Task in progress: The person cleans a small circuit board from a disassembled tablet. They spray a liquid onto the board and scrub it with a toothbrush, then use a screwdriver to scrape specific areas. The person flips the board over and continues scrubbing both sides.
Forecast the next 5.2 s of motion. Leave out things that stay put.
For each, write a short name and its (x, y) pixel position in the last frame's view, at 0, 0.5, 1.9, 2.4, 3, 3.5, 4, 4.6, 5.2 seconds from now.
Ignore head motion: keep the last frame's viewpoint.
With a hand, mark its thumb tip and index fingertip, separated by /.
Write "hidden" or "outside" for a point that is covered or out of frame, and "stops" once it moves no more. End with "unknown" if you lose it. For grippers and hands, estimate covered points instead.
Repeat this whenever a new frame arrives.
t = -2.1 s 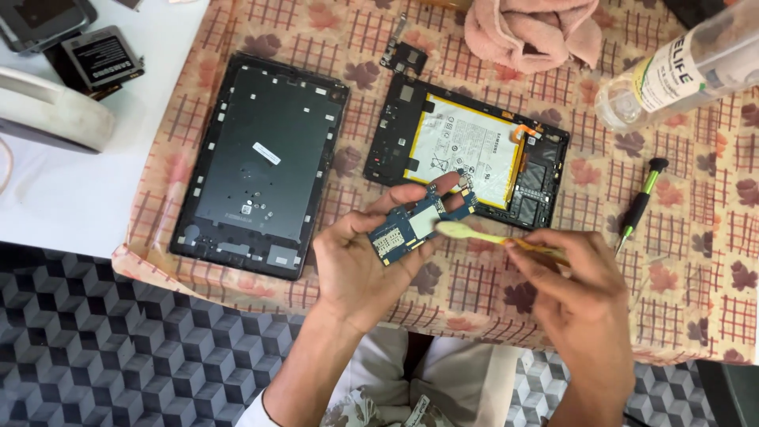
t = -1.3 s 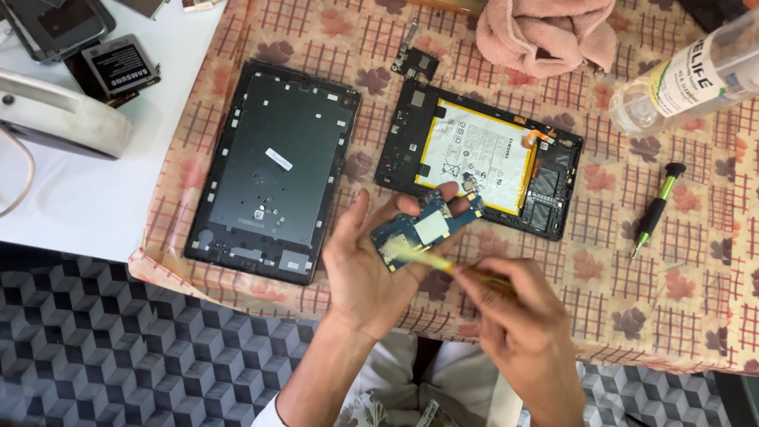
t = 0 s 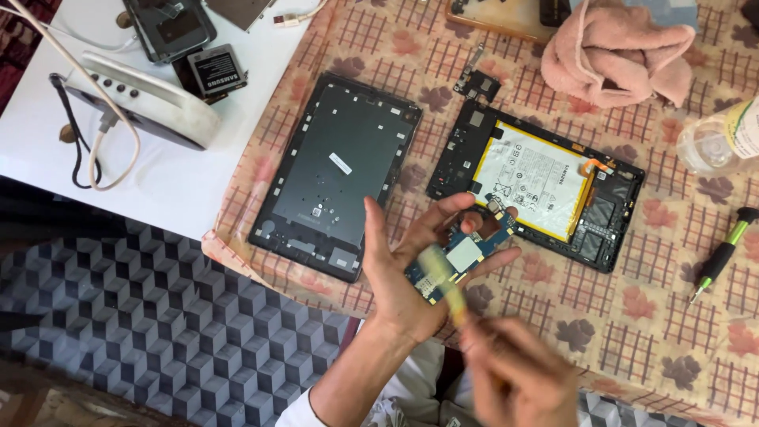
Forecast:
blue circuit board: (460, 257) (467, 259) (406, 228) (428, 248) (496, 266) (491, 263) (491, 266) (485, 260) (492, 268)
yellow toothbrush: (459, 313) (475, 300) (545, 293) outside (487, 323) (475, 327) (463, 334) (515, 328) (502, 317)
left hand: (360, 201)/(470, 201) (361, 204)/(486, 209) (283, 194)/(405, 202) (305, 212)/(402, 225) (396, 204)/(515, 224) (390, 206)/(500, 229) (394, 209)/(499, 224) (387, 208)/(491, 216) (393, 213)/(496, 225)
right hand: (471, 343)/(460, 316) (480, 340)/(466, 315) (548, 332)/(555, 310) outside (500, 353)/(492, 313) (486, 365)/(482, 325) (485, 369)/(479, 324) (538, 372)/(520, 318) (531, 376)/(511, 315)

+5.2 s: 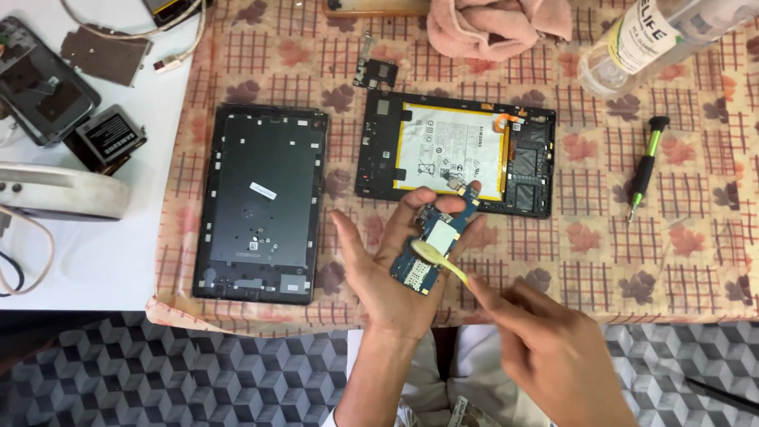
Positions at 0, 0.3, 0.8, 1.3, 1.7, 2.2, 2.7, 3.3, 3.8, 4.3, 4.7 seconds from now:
blue circuit board: (436, 241) (431, 241) (399, 235) (396, 243) (409, 241) (410, 245) (406, 239) (416, 242) (414, 249) (411, 239) (404, 231)
yellow toothbrush: (470, 282) (485, 292) (499, 279) (496, 295) (443, 321) (434, 315) (421, 299) (423, 315) (416, 312) (419, 320) (418, 327)
left hand: (329, 219)/(427, 199) (323, 219)/(423, 201) (284, 257)/(366, 213) (274, 270)/(361, 222) (284, 266)/(382, 220) (295, 264)/(402, 206) (297, 272)/(403, 213) (304, 275)/(419, 218) (300, 279)/(413, 204) (294, 272)/(406, 190) (298, 253)/(406, 189)
right hand: (512, 329)/(475, 278) (520, 327)/(478, 275) (528, 321)/(501, 280) (512, 333)/(493, 293) (482, 341)/(456, 307) (450, 346)/(432, 302) (436, 352)/(426, 316) (435, 355)/(427, 308) (429, 366)/(420, 321) (429, 346)/(421, 308) (432, 341)/(424, 310)

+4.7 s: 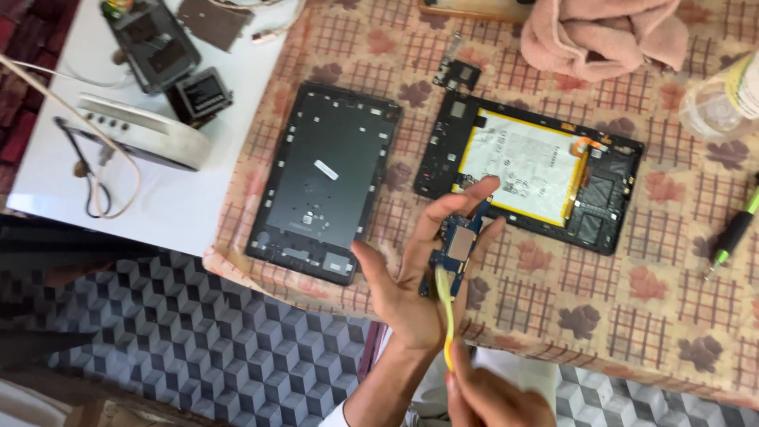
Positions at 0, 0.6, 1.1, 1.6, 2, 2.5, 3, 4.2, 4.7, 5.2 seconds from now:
blue circuit board: (458, 246) (471, 254) (470, 251) (460, 249) (459, 249) (457, 251) (456, 249) (466, 264) (461, 258) (474, 271)
yellow toothbrush: (448, 344) (446, 352) (455, 343) (493, 315) (477, 336) (480, 345) (481, 333) (484, 331) outside outside
left hand: (347, 245)/(468, 203) (366, 238)/(480, 206) (354, 238)/(468, 202) (350, 225)/(460, 202) (348, 226)/(458, 199) (350, 227)/(459, 200) (350, 228)/(455, 202) (362, 222)/(475, 213) (352, 236)/(451, 216) (364, 243)/(463, 231)
right hand: (460, 362)/(458, 328) (454, 376)/(455, 338) (465, 374)/(462, 335) (511, 353)/(492, 317) (499, 366)/(485, 334) (500, 366)/(484, 326) (499, 366)/(483, 326) (507, 359)/(488, 321) outside outside

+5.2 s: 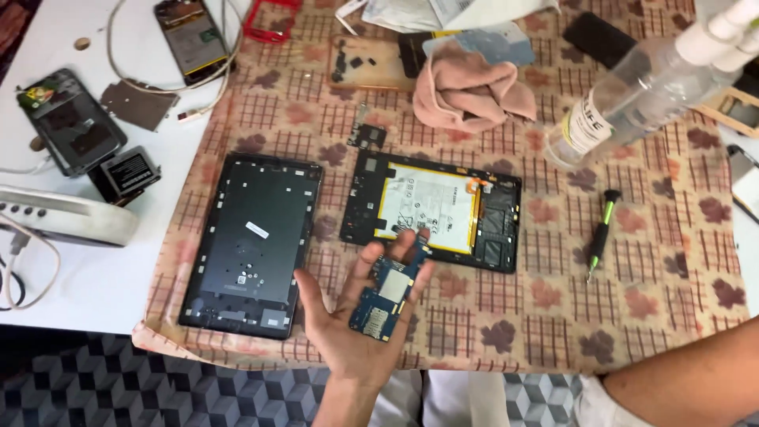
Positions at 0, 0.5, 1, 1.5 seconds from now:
yellow toothbrush: (652, 401) (528, 373) (432, 351) (415, 352)
left hand: (292, 276)/(377, 254) (292, 269)/(378, 250) (297, 260)/(377, 242) (294, 256)/(381, 239)
right hand: (666, 318)/(671, 285) (631, 322)/(633, 287) (459, 371)/(441, 338) (435, 361)/(415, 330)

